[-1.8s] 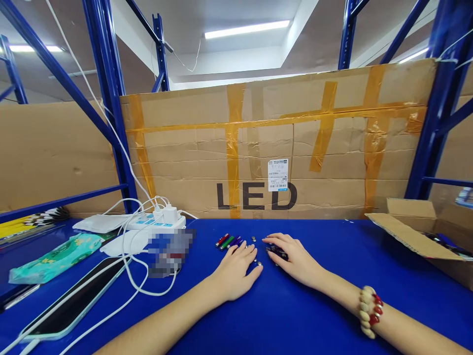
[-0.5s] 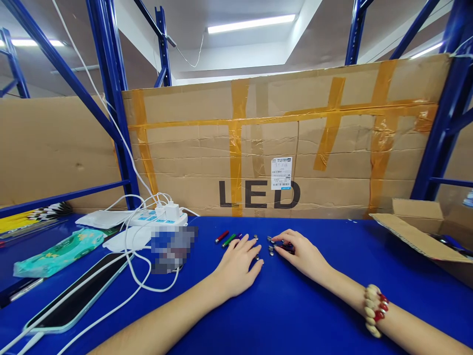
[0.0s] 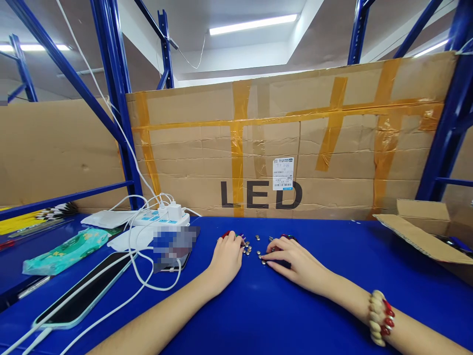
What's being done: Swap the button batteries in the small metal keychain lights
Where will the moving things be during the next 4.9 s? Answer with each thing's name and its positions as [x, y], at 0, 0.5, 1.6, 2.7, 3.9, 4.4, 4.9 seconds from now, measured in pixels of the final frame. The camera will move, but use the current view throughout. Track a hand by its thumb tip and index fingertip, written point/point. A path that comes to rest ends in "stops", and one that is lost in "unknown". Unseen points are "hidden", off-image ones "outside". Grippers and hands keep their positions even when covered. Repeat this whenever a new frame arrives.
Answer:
red metal keychain light body: [241, 240] [244, 238] [256, 244] [260, 250] [261, 253] [257, 257] [246, 246]
silver button battery: [263, 261] [264, 260] [266, 266] [266, 265] [267, 252] hidden hidden
left hand: [240, 246]/[243, 245] [248, 238]/[251, 230] [259, 246]/[262, 249] [264, 251]/[265, 256] [265, 256]/[263, 261] [264, 261]/[262, 260] [249, 247]/[250, 254]
right hand: [268, 262]/[259, 261] [266, 266]/[264, 264] [266, 269]/[266, 271] [268, 269]/[263, 267] [269, 253]/[265, 256] [268, 255]/[262, 260] [271, 252]/[263, 252]

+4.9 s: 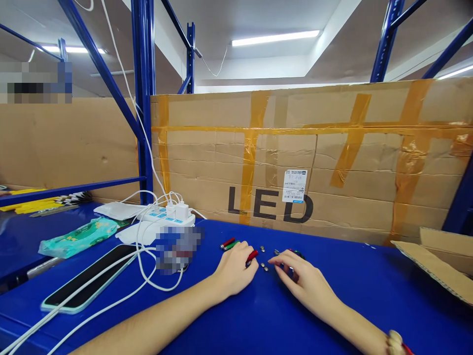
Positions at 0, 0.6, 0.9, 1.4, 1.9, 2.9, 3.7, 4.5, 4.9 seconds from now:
red metal keychain light body: [252, 256] [249, 246] [250, 261] [254, 278] [254, 272] [258, 280] [258, 280] [256, 274] [261, 272]
silver button battery: [266, 268] [266, 268] [266, 268] [266, 268] [266, 268] [269, 279] [272, 280] [275, 289] [275, 285]
left hand: [254, 258]/[254, 265] [250, 251]/[250, 255] [257, 259]/[248, 268] [270, 277]/[249, 284] [264, 266]/[247, 277] [264, 274]/[254, 291] [269, 277]/[255, 293] [278, 281]/[256, 284] [275, 275]/[259, 285]
right hand: [277, 266]/[268, 266] [273, 278]/[265, 271] [273, 278]/[267, 278] [270, 282]/[274, 285] [274, 283]/[277, 276] [272, 279]/[265, 271] [272, 278]/[268, 289] [274, 291]/[275, 288] [274, 284]/[272, 285]

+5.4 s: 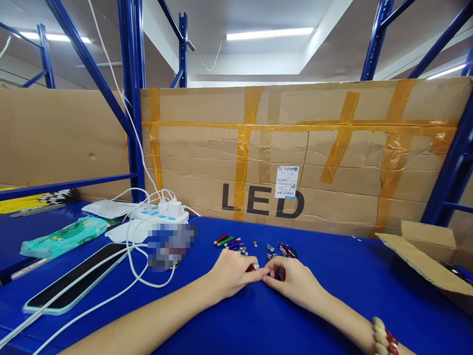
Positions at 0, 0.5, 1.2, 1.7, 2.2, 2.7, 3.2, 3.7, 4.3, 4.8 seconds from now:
red metal keychain light body: [252, 267] [252, 266] [254, 267] [254, 268] [243, 253] [250, 259] [252, 261] [252, 266] stops
silver button battery: [263, 276] [268, 250] [260, 264] hidden hidden hidden hidden hidden hidden hidden
left hand: [266, 269]/[253, 276] [266, 272]/[255, 273] [267, 277]/[256, 278] [268, 282]/[254, 280] [258, 249]/[246, 261] [256, 260]/[252, 267] [257, 263]/[254, 268] [259, 263]/[256, 270] [260, 264]/[256, 273] [261, 264]/[252, 277]
right hand: [264, 275]/[265, 278] [271, 253]/[267, 253] [266, 265]/[259, 266] [263, 270]/[257, 271] [269, 265]/[262, 257] [274, 264]/[267, 263] [273, 264]/[265, 266] [271, 269]/[263, 266] [269, 271]/[261, 265] [265, 270]/[261, 270]

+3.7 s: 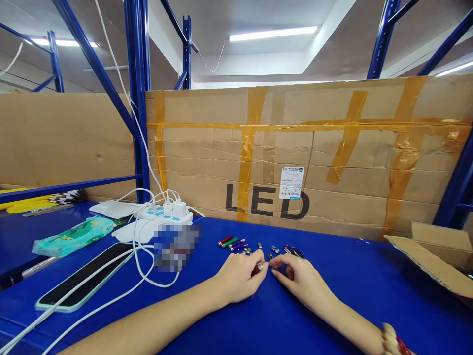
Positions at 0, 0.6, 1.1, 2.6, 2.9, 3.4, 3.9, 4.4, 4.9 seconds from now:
red metal keychain light body: [257, 267] [257, 268] [256, 270] [257, 275] [256, 273] [233, 244] [235, 242] [239, 244] [243, 251]
silver button battery: [271, 266] [270, 269] [270, 271] [262, 275] hidden hidden hidden hidden hidden
left hand: [265, 265]/[261, 272] [266, 266]/[261, 275] [267, 266]/[257, 279] [261, 281]/[262, 294] [259, 278]/[261, 289] [249, 236]/[246, 253] [247, 239]/[240, 250] [253, 237]/[243, 253] [255, 246]/[248, 260]
right hand: [276, 271]/[268, 268] [274, 273]/[266, 267] [271, 272]/[266, 272] [266, 278]/[256, 277] [265, 276]/[256, 272] [271, 265]/[263, 260] [277, 267]/[266, 255] [268, 272]/[263, 257] [269, 268]/[263, 265]

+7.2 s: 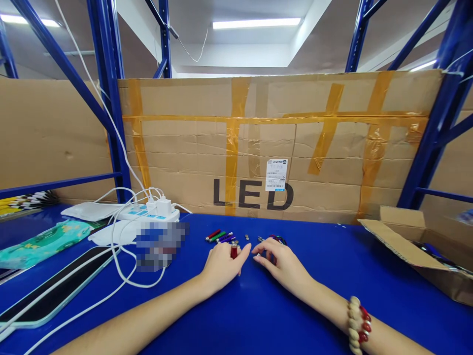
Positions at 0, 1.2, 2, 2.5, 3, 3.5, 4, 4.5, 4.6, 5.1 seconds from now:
red metal keychain light body: [234, 250] [239, 258] [240, 259] [238, 253] [239, 255] [239, 255] [242, 253] [249, 256] stops
silver end cap with clasp: [261, 240] [261, 255] [263, 256] [262, 256] [262, 255] [260, 256] [264, 244] [261, 245] [262, 246] [257, 255]
left hand: [251, 244]/[239, 274] [249, 256]/[243, 271] [247, 255]/[235, 275] [243, 248]/[234, 269] [245, 250]/[237, 271] [246, 248]/[237, 270] [256, 253]/[247, 262] [254, 265]/[254, 259] [255, 266]/[256, 260] [252, 259]/[259, 259]
right hand: [256, 256]/[252, 255] [256, 259]/[251, 255] [255, 259]/[251, 258] [256, 252]/[252, 250] [252, 256]/[254, 259] [253, 258]/[252, 257] [259, 248]/[257, 243] [260, 246]/[252, 240] [260, 248]/[253, 242] [257, 254]/[256, 256]

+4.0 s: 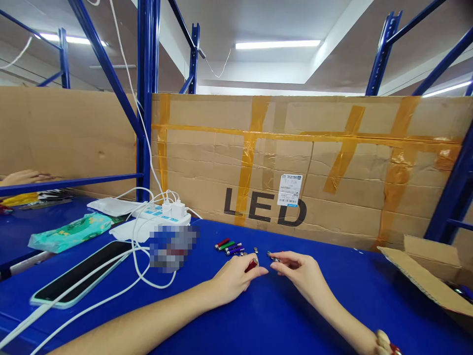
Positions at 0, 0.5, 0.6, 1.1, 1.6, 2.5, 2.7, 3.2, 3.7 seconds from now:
red metal keychain light body: [251, 265] [259, 270] [259, 270] [261, 270] [262, 278] [261, 274] [261, 268] stops
silver end cap with clasp: [274, 259] [272, 260] [272, 261] [267, 270] [269, 278] [268, 275] [268, 268] stops
left hand: [265, 268]/[256, 276] [263, 280]/[263, 274] [264, 281]/[265, 275] [262, 274]/[268, 274] [264, 283]/[269, 283] [260, 278]/[266, 278] [262, 273]/[270, 272] [266, 272]/[272, 277] [262, 272]/[268, 274]
right hand: [269, 263]/[266, 257] [271, 261]/[263, 254] [271, 263]/[264, 256] [267, 268]/[267, 271] [267, 281]/[269, 282] [262, 274]/[272, 286] [263, 267]/[272, 281] [268, 272]/[270, 271] [269, 272]/[270, 273]

